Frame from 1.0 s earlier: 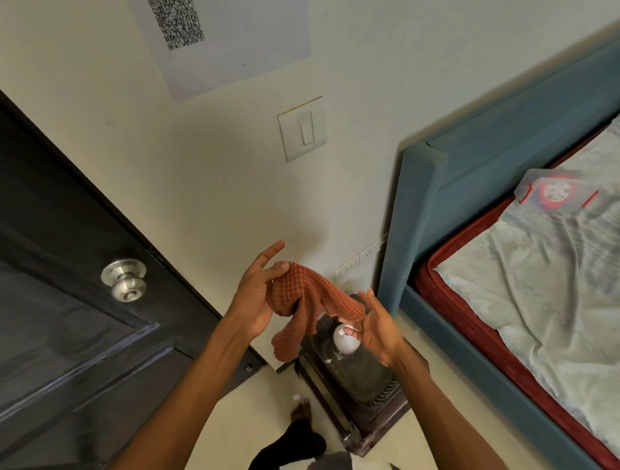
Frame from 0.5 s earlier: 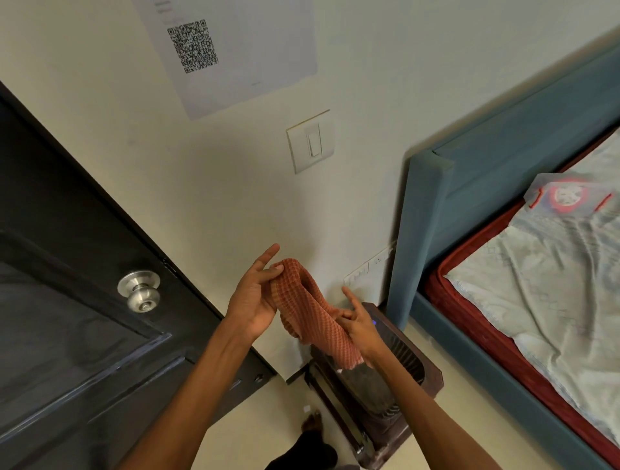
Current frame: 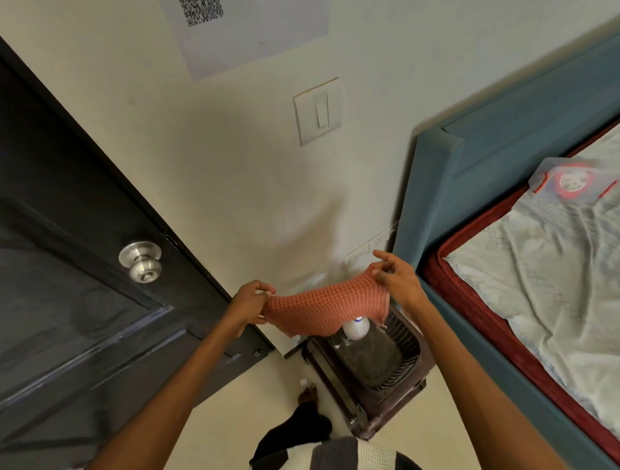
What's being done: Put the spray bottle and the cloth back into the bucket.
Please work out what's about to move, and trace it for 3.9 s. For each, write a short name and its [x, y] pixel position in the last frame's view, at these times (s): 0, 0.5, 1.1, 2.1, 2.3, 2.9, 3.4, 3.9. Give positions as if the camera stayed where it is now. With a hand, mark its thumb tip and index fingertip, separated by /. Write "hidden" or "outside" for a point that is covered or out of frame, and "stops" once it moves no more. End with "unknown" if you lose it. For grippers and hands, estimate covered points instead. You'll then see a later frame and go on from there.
orange checked cloth: [325, 307] [334, 330] [351, 322] [334, 355] [331, 352] [337, 354] [341, 353] [343, 358]
left hand: [266, 294]/[273, 295] [293, 330]/[296, 315] [297, 331]/[293, 335] [282, 354]/[287, 356] [285, 351]/[289, 350] [322, 329]/[318, 333] [321, 317]/[314, 322] [311, 338]/[322, 324]
right hand: [375, 273]/[373, 253] [378, 309]/[362, 293] [393, 299]/[396, 303] [351, 317]/[345, 319] [343, 328]/[340, 309] [362, 383]/[369, 373] [374, 402]/[384, 398] [379, 409]/[386, 393]

